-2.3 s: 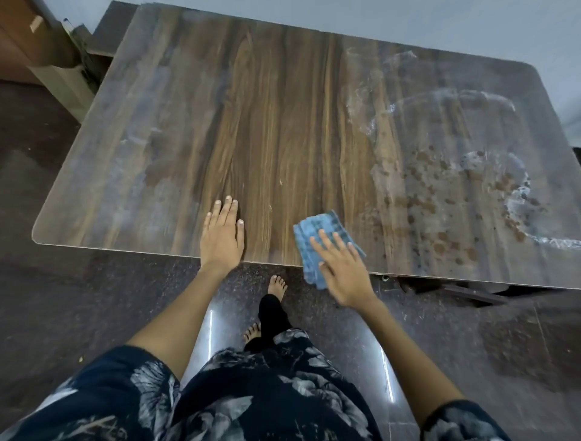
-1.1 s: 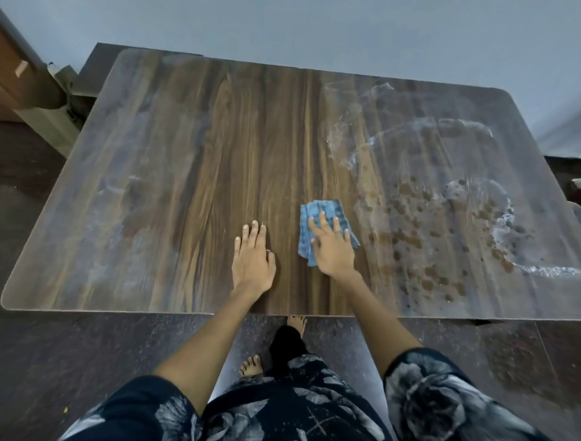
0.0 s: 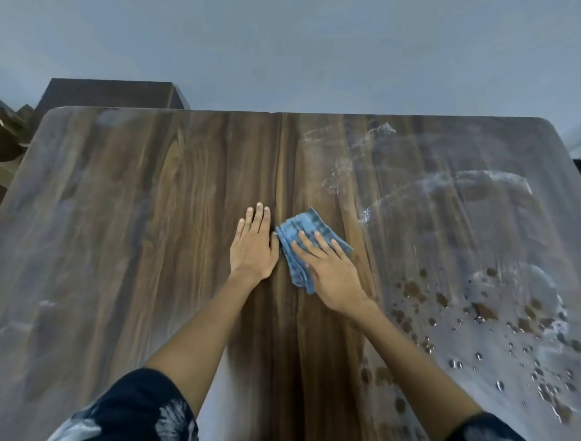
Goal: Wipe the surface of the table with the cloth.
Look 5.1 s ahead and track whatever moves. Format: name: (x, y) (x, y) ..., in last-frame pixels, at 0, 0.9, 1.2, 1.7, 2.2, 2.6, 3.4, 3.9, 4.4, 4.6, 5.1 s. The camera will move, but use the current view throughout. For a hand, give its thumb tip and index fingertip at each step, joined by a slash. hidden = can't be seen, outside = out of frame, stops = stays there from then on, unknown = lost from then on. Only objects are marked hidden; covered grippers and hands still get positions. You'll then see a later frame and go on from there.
blue checked cloth: (309, 247) (330, 160) (300, 146) (318, 122) (310, 149) (317, 129) (315, 184) (342, 182) (331, 248) (335, 217) (334, 282)
left hand: (272, 228)/(263, 204) (277, 182)/(262, 161) (288, 184)/(278, 157) (287, 181)/(279, 156) (288, 183)/(279, 157) (287, 183)/(279, 159) (276, 183)/(275, 162) (279, 205)/(269, 182) (284, 247)/(266, 215) (282, 260)/(264, 227) (282, 294)/(259, 255)
right hand: (305, 270)/(295, 234) (326, 171)/(318, 148) (295, 157)/(286, 135) (310, 131)/(307, 108) (309, 160)/(300, 139) (308, 138)/(304, 118) (311, 200)/(304, 177) (331, 198)/(328, 170) (333, 267)/(323, 237) (325, 229)/(324, 198) (331, 310)/(325, 275)

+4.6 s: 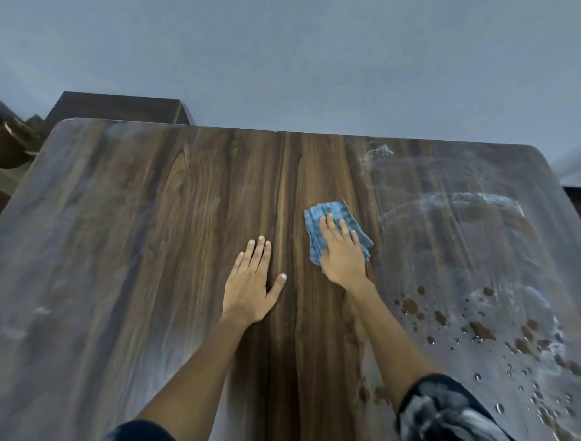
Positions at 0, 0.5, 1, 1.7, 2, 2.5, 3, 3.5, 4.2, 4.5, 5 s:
blue checked cloth: (335, 233) (333, 297) (306, 318) (319, 329) (352, 397) (322, 387) (368, 408) outside outside (422, 440) (399, 380)
left hand: (282, 272)/(265, 239) (281, 307)/(260, 267) (267, 352)/(250, 311) (264, 387)/(243, 338) (261, 397)/(241, 347) (256, 428)/(237, 372) outside/(231, 419) outside/(228, 437) outside/(274, 423) (315, 428)/(311, 394) (340, 354)/(336, 333)
right hand: (325, 244)/(325, 213) (330, 325)/(324, 290) (296, 350)/(288, 315) (305, 354)/(296, 314) outside/(337, 392) (310, 415)/(303, 369) (347, 420)/(353, 378) outside outside outside/(401, 411) (404, 417)/(385, 378)

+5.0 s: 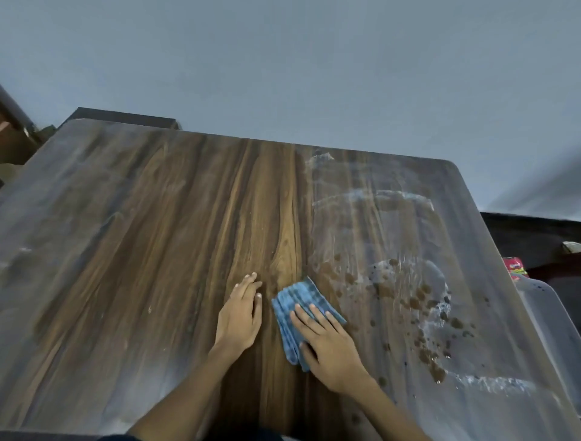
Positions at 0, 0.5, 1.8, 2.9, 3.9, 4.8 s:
blue checked cloth: (304, 318) (314, 222) (303, 152) (286, 168) (328, 235) (346, 246)
left hand: (257, 294)/(259, 281) (277, 229)/(278, 222) (277, 172)/(273, 160) (278, 176)/(281, 180) (272, 186)/(272, 179) (252, 247)/(251, 235)
right hand: (302, 345)/(295, 319) (300, 227)/(303, 204) (290, 148)/(308, 137) (283, 174)/(278, 164) (327, 234)/(326, 222) (343, 245)/(348, 230)

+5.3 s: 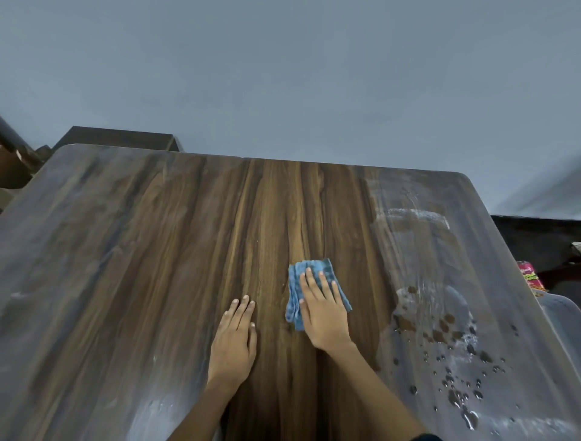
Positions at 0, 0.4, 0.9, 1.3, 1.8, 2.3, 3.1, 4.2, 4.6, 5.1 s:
blue checked cloth: (315, 293) (353, 305) (316, 379) (350, 309) (348, 401) (306, 360) (293, 434) (385, 435) (396, 280) (397, 285)
left hand: (252, 322)/(250, 299) (248, 335)/(246, 312) (246, 345)/(243, 320) (242, 362)/(239, 333) (240, 372)/(237, 343) (240, 404)/(234, 370) outside/(230, 425) (324, 363)/(308, 336) (351, 309)/(338, 286) (358, 244)/(347, 226)
right hand: (304, 301)/(306, 281) (344, 309)/(344, 283) (311, 412)/(300, 363) (337, 313)/(341, 288) (345, 432)/(335, 387) (292, 376)/(293, 341) outside/(278, 405) outside/(367, 421) (390, 285)/(383, 267) (397, 297)/(383, 278)

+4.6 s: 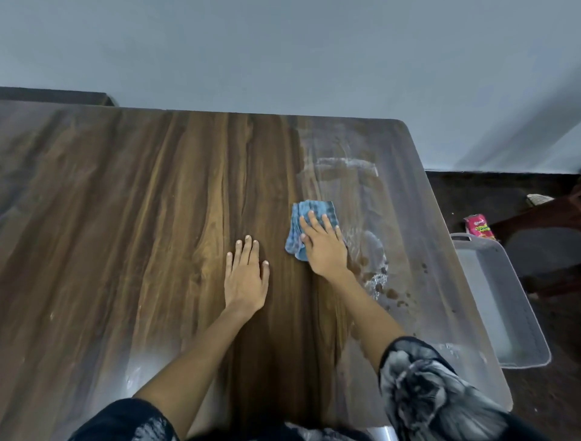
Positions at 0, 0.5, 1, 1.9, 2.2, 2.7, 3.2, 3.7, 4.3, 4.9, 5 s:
blue checked cloth: (313, 228) (315, 233) (305, 185) (327, 133) (282, 128) (313, 131) (338, 168) (315, 228) (297, 280) (301, 266) (297, 292)
left hand: (262, 258)/(252, 237) (279, 195)/(270, 178) (273, 151)/(265, 136) (272, 148)/(266, 137) (271, 150)/(262, 135) (268, 152)/(264, 138) (268, 167)/(265, 151) (261, 207)/(260, 189) (245, 249)/(245, 236) (234, 288)/(233, 269) (234, 293)/(232, 273)
right hand: (305, 233)/(302, 216) (313, 244)/(304, 227) (298, 193)/(294, 178) (316, 131)/(323, 118) (274, 134)/(271, 120) (303, 134)/(305, 117) (331, 175)/(332, 155) (313, 250)/(304, 218) (291, 316)/(282, 273) (288, 280)/(287, 253) (290, 319)/(286, 291)

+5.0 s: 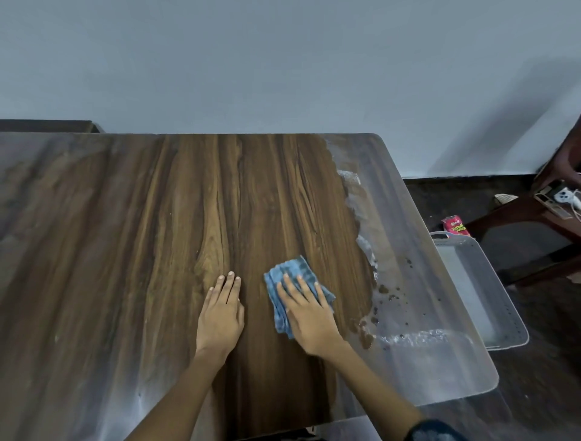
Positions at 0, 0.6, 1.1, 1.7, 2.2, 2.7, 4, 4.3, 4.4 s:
blue checked cloth: (296, 294) (295, 306) (347, 300) (379, 377) (348, 351) (371, 251) (365, 182) (334, 147) (327, 157)
left hand: (237, 300)/(233, 282) (245, 329)/(233, 305) (267, 358)/(241, 329) (276, 366)/(264, 338) (313, 342)/(299, 309) (326, 276)/(316, 252) (312, 167)/(302, 154) stops
right hand: (292, 318)/(285, 294) (285, 322)/(279, 293) (336, 306)/(331, 280) (381, 394)/(360, 361) (349, 375)/(329, 342) (364, 256)/(363, 233) (359, 187)/(354, 174) (326, 149)/(325, 137) (323, 162)/(318, 148)

